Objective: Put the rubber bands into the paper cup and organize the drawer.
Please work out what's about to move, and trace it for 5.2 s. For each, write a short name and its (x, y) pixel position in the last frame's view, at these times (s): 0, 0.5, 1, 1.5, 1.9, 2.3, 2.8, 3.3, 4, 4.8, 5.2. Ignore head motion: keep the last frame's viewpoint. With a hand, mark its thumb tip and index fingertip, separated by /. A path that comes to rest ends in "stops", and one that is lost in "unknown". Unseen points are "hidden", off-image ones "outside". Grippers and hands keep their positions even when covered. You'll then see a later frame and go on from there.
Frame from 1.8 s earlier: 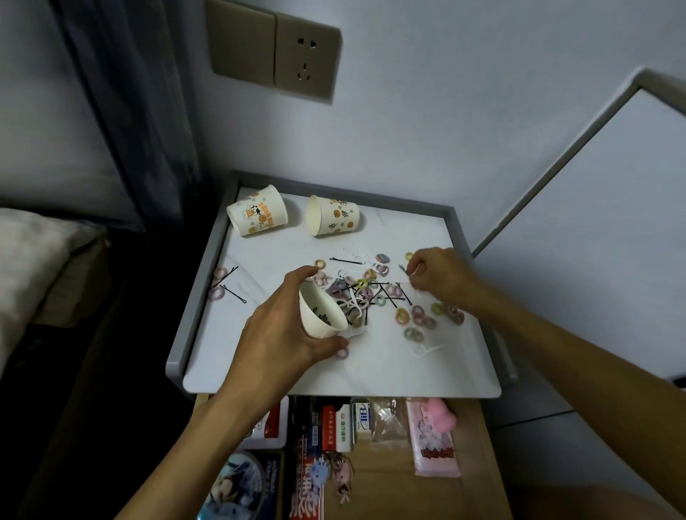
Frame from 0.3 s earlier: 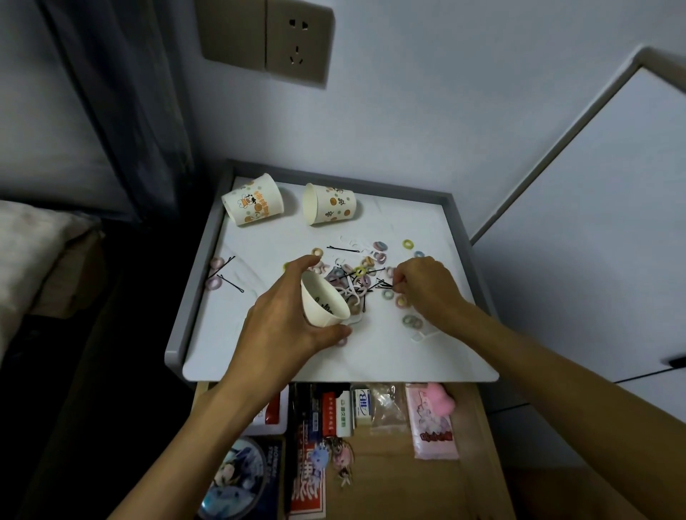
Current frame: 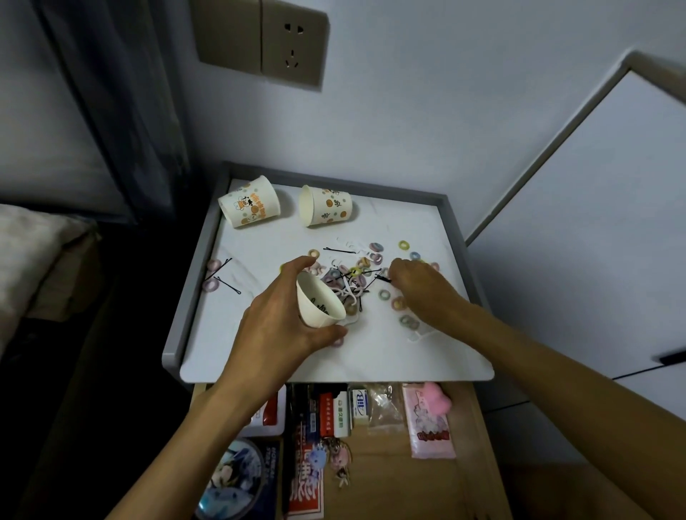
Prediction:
paper cup with black bobby pins: (318, 300) (323, 304) (325, 305) (317, 299) (319, 298) (318, 297) (311, 291) (285, 277) (288, 281) (292, 281) (295, 280)
black bobby pin: (340, 251) (340, 251) (340, 251) (340, 251) (340, 251) (340, 251) (340, 251) (324, 247) (316, 225) hidden hidden
left hand: (349, 335)/(318, 258) (352, 336)/(320, 259) (353, 339)/(321, 259) (344, 333)/(314, 255) (346, 333)/(315, 254) (346, 331)/(315, 254) (340, 323)/(308, 249) (316, 304)/(276, 232) (323, 309)/(281, 235) (327, 307)/(285, 237) (327, 307)/(287, 236)
right hand: (406, 289)/(397, 279) (413, 263)/(399, 265) (334, 292)/(323, 293) (391, 274)/(389, 269) (389, 269)/(387, 269) (408, 256)/(399, 255) (377, 274)/(379, 277) (340, 250)/(338, 248) (337, 223)/(330, 225) (364, 273)/(365, 268) (368, 264)/(365, 252)

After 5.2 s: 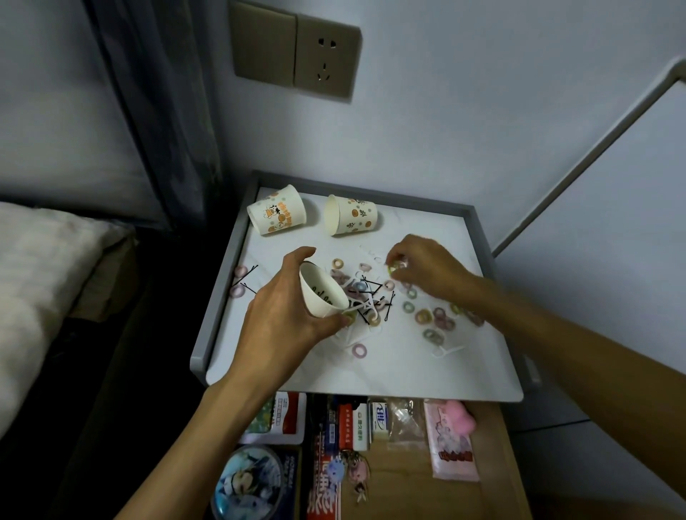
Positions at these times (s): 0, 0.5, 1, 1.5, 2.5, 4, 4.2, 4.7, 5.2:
black bobby pin: (389, 308) (389, 308) (389, 308) (389, 308) (389, 308) (389, 308) (389, 308) (390, 307) (392, 283)
right hand: (392, 275)/(389, 263) (372, 280)/(374, 282) (368, 292)/(365, 284) (371, 282)/(366, 277) (380, 281)/(375, 281) (405, 244)/(395, 247) (348, 271)/(338, 272) (397, 314)/(386, 297) (398, 280)/(399, 284)

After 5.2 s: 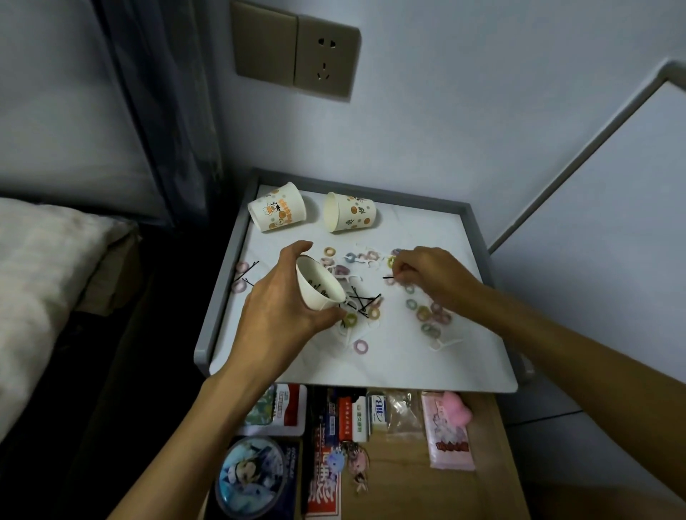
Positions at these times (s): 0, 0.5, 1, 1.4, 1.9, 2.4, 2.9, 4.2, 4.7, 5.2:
paper cup with black bobby pins: (319, 283) (317, 283) (317, 284) (317, 284) (315, 283) (321, 286) (274, 264) (269, 275) (239, 259) (228, 255)
left hand: (347, 313)/(312, 240) (346, 312)/(311, 239) (346, 314)/(311, 240) (345, 314)/(311, 240) (343, 314)/(309, 239) (349, 315)/(315, 243) (309, 289)/(267, 220) (295, 302)/(260, 240) (273, 285)/(227, 226) (264, 278)/(216, 220)
right hand: (396, 275)/(397, 279) (364, 312)/(358, 298) (357, 301)/(354, 298) (358, 291)/(358, 295) (388, 276)/(377, 273) (343, 264)/(335, 264) (348, 303)/(357, 300) (359, 297)/(364, 304) (352, 301)/(360, 304) (372, 279)/(377, 294)

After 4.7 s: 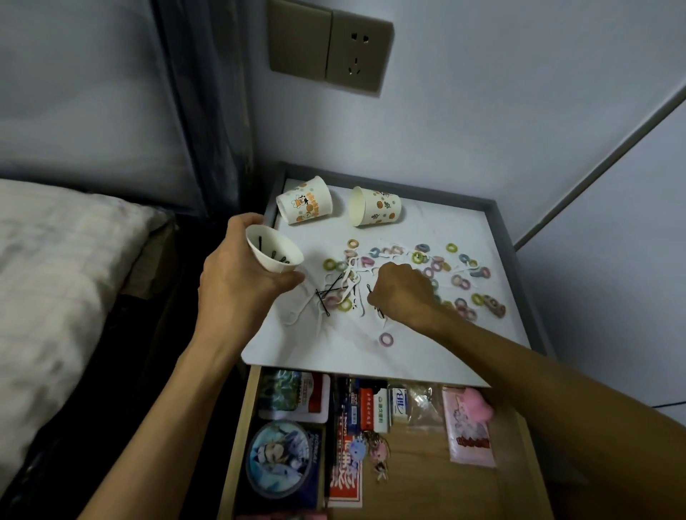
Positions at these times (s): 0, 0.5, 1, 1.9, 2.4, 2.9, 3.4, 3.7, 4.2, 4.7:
paper cup with black bobby pins: (274, 249) (265, 245) (259, 242) (262, 245) (273, 248) (300, 258) (287, 254) (287, 253) (246, 234) (216, 227)
black bobby pin: hidden hidden hidden hidden hidden hidden (357, 293) (357, 293) (358, 285) (312, 297)
left hand: (306, 274)/(264, 217) (299, 268)/(254, 210) (295, 266)/(249, 210) (295, 268)/(251, 212) (305, 273)/(262, 215) (329, 290)/(296, 224) (313, 282)/(278, 219) (312, 279)/(278, 218) (283, 256)/(236, 200) (259, 250)/(202, 195)
right hand: (377, 295)/(386, 297) (397, 274)/(402, 288) (361, 266)/(356, 257) (343, 278)/(337, 277) (362, 237)/(356, 229) (307, 240)/(297, 233) (360, 295)/(361, 288) (381, 275)/(380, 266) (364, 282)/(364, 284) (313, 301)/(316, 299)

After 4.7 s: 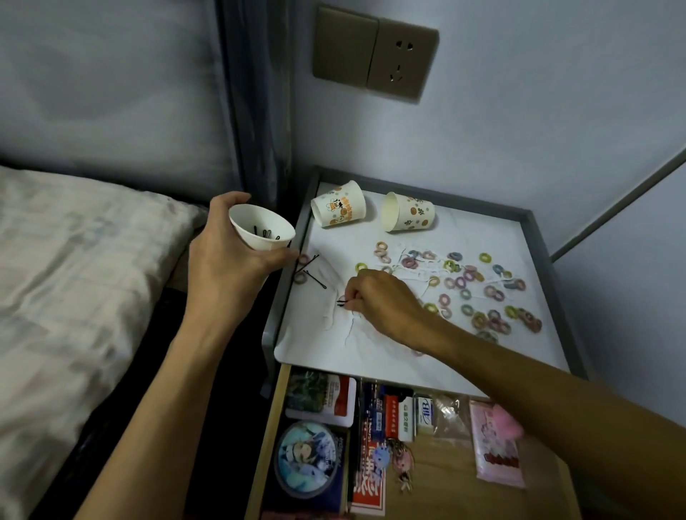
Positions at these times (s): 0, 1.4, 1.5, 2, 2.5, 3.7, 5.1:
paper cup with black bobby pins: (262, 227) (275, 238) (275, 239) (259, 230) (275, 234) (261, 227) (518, 496)
black bobby pin: (307, 264) (307, 264) (307, 264) (306, 269) (337, 271) hidden hidden
left hand: (301, 251)/(250, 196) (307, 260)/(266, 202) (306, 261)/(270, 204) (297, 254)/(248, 197) (308, 260)/(265, 202) (296, 250)/(251, 195) (480, 472)/(493, 471)
right hand: (344, 304)/(347, 303) (280, 233)/(269, 231) (275, 225)/(263, 220) (312, 264)/(311, 259) (374, 283)/(357, 270) (309, 281)/(313, 270) (559, 445)/(541, 436)

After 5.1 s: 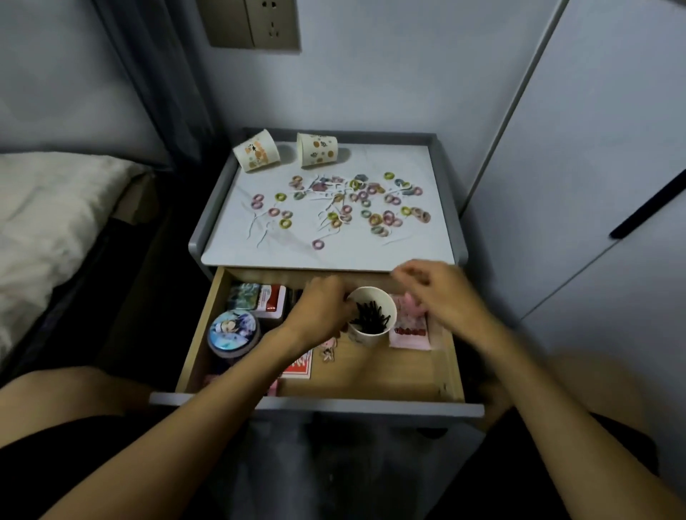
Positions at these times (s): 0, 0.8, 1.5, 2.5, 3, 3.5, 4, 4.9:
paper cup with black bobby pins: (370, 314) (426, 379) (407, 349) stops
paper cup with orange and green spots: (317, 150) (317, 150) (317, 148) (322, 213) (313, 217) (274, 192) (280, 186) (299, 201)
white dental floss pick: (396, 240) (396, 240) hidden hidden (385, 244) (321, 229) (317, 229) (292, 176)
left hand: (344, 304)/(359, 306) (413, 363)/(417, 358) (263, 185)/(270, 184) (329, 221)/(300, 158) (323, 223)/(299, 169) (284, 191)/(249, 153) (281, 186)/(243, 146) (296, 209)/(266, 153)
right hand: (396, 272)/(389, 272) (414, 261)/(407, 261) (330, 165)/(311, 153) (326, 189)/(319, 196) (385, 242)/(389, 239) (327, 230)/(321, 221) (321, 226)/(322, 222) (289, 171)/(284, 170)

